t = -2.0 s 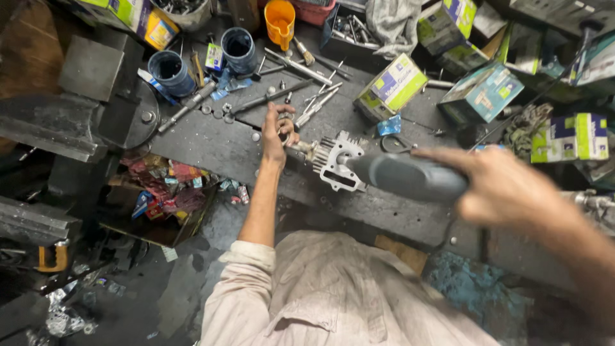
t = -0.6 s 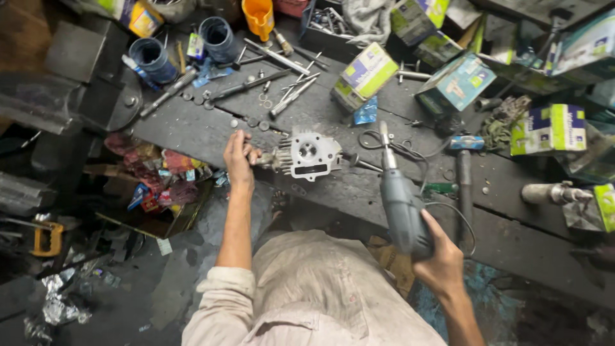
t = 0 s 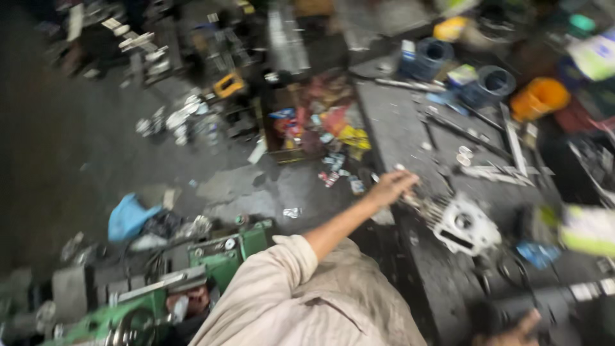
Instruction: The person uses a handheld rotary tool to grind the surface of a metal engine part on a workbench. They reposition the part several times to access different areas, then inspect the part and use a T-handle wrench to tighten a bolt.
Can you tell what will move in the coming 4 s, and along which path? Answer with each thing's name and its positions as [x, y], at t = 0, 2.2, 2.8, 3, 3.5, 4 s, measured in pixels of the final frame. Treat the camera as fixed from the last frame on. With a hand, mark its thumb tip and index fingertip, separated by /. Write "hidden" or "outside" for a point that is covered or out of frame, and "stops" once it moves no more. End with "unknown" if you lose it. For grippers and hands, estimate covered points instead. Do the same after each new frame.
grey electric drill: [533, 309] hidden [515, 311] stops
finned metal cylinder head: [463, 225] [452, 216] [442, 224] stops
left hand: [418, 175]/[422, 178] [408, 214]/[397, 198] [395, 288]/[397, 268] [395, 276]/[397, 266] [390, 247]/[395, 239] [380, 228]/[389, 205]
right hand: [476, 320]/[527, 296] [433, 219]/[459, 201] [430, 261]/[451, 253] [426, 270]/[436, 261] [408, 258]/[404, 254] [408, 258]/[408, 267]

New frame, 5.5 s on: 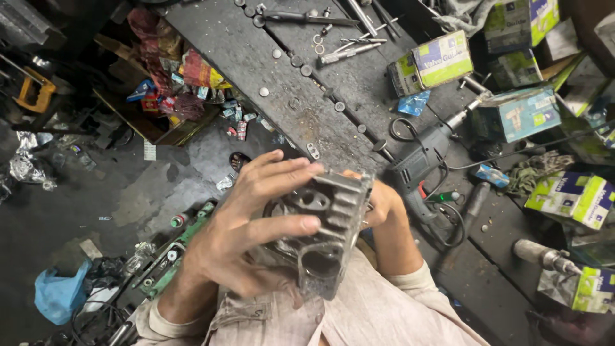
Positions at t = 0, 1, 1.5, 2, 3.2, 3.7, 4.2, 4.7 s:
finned metal cylinder head: [315, 226] [207, 33] [162, 22] [137, 12] outside [129, 2] stops
steel vise handle: hidden hidden hidden hidden [198, 107] [147, 99] [21, 25] [189, 114]
sliding steel vise jaw: [29, 21] [29, 21] [29, 21] [29, 21] [29, 21] [29, 21] [12, 3] [126, 50]
left hand: [295, 278]/[309, 220] [112, 92]/[171, 56] [143, 56]/[194, 38] [155, 94]/[199, 101] [172, 115]/[187, 115] [121, 98]/[152, 94] outside/[23, 24] [195, 120]/[188, 105]
right hand: [349, 223]/[327, 188] outside outside outside [177, 63]/[177, 51] [159, 28]/[162, 27] [160, 28]/[155, 23] [164, 32]/[155, 29]

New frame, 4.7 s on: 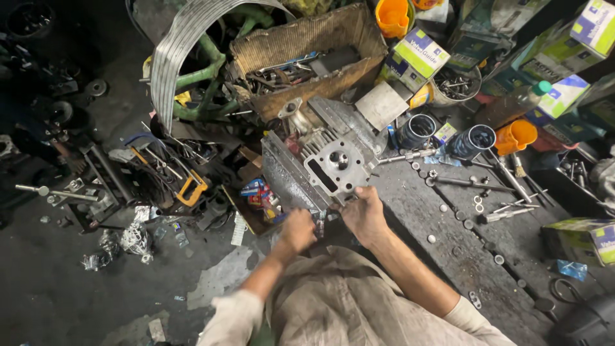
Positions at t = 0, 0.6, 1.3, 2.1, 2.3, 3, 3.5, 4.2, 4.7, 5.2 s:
steel vise handle: [315, 227] [266, 194] [290, 217] [269, 201] [255, 165] [292, 219] [277, 203] [263, 200] [257, 166] [265, 177]
sliding steel vise jaw: [288, 177] [286, 180] [282, 170] [287, 185] [289, 176] [284, 168] [284, 167] [276, 186] [283, 169] [291, 170]
left hand: [323, 235]/[317, 220] [244, 164]/[261, 149] [344, 243]/[338, 236] [252, 163]/[264, 156] [195, 134]/[216, 107] [360, 269]/[366, 250] [313, 216]/[315, 211] [256, 162]/[271, 154] [193, 111]/[216, 117] [216, 104]/[208, 120]
right hand: [359, 188]/[340, 179] [355, 196]/[335, 182] [352, 186]/[332, 173] [358, 206]/[337, 198] [357, 203]/[336, 196] [352, 180]/[331, 170] [354, 184]/[329, 174] [351, 214]/[331, 195] [334, 191]/[320, 175] [378, 220]/[367, 218]

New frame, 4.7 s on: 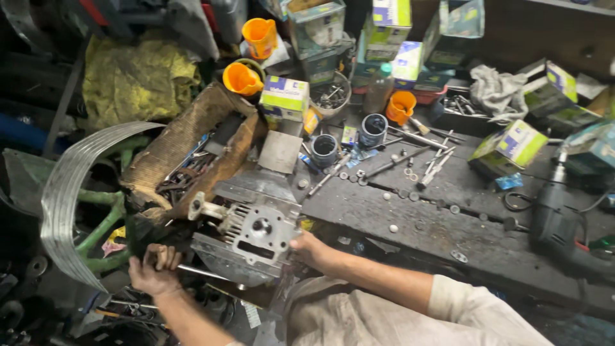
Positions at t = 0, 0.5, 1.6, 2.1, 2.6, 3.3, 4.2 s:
steel T-handle tool: [419, 138] [419, 138] [419, 138] [419, 138] [422, 137] [440, 137] [287, 235]
steel vise handle: [207, 274] [215, 283] [238, 307] stops
left hand: [126, 255]/[152, 244] [142, 237]/[143, 256] [163, 276]/[175, 286] [180, 310]/[171, 309] [201, 323]/[193, 320] [265, 300]/[259, 299] [279, 300]/[272, 293]
right hand: [292, 242]/[276, 231] [345, 238]/[336, 241] [380, 243]/[375, 245] [438, 142]/[434, 133] [435, 143]/[436, 129] [491, 140]/[434, 138] [343, 218]/[309, 202]

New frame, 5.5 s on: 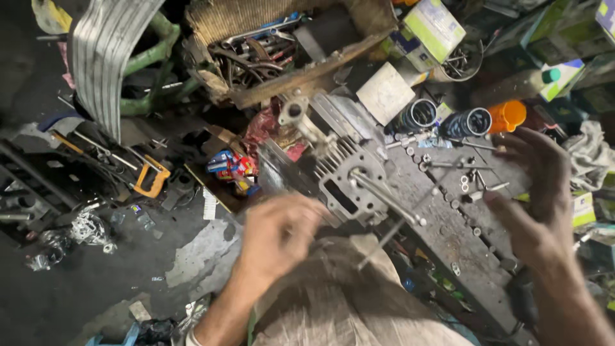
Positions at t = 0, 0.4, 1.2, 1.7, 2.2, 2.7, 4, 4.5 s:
steel T-handle tool: [392, 202] [374, 205] [400, 211] [377, 217] [409, 210] [384, 200] [380, 209] [418, 217]
left hand: [323, 210]/[318, 207] [345, 263]/[333, 240] [448, 165]/[392, 174] [352, 285]/[337, 238] [491, 169]/[460, 158] [368, 262]/[350, 263] [355, 265]/[331, 276] [469, 173]/[452, 160]
right hand: [482, 203]/[493, 143] [388, 215]/[381, 174] [463, 207]/[440, 189] [389, 223]/[387, 181] [437, 216]/[412, 208] [416, 219]/[393, 176] [416, 226]/[382, 179] [405, 216]/[403, 203]

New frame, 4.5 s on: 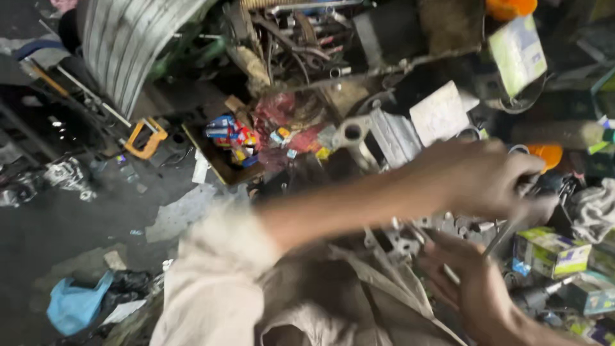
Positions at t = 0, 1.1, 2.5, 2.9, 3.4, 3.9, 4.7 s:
steel T-handle tool: [437, 255] [426, 269] [577, 276] [501, 248] [482, 242] [463, 256] [477, 262]
left hand: [504, 226]/[487, 205] [411, 287]/[436, 242] [260, 224]/[250, 212] [236, 233]/[234, 223] [243, 236]/[241, 232] [327, 281]/[324, 237] [330, 205]/[334, 190]
right hand: [424, 251]/[421, 233] [431, 268]/[427, 235] [573, 273]/[579, 267] [504, 266]/[503, 244] [484, 262]/[471, 250] [467, 272]/[464, 257] [475, 273]/[477, 261]

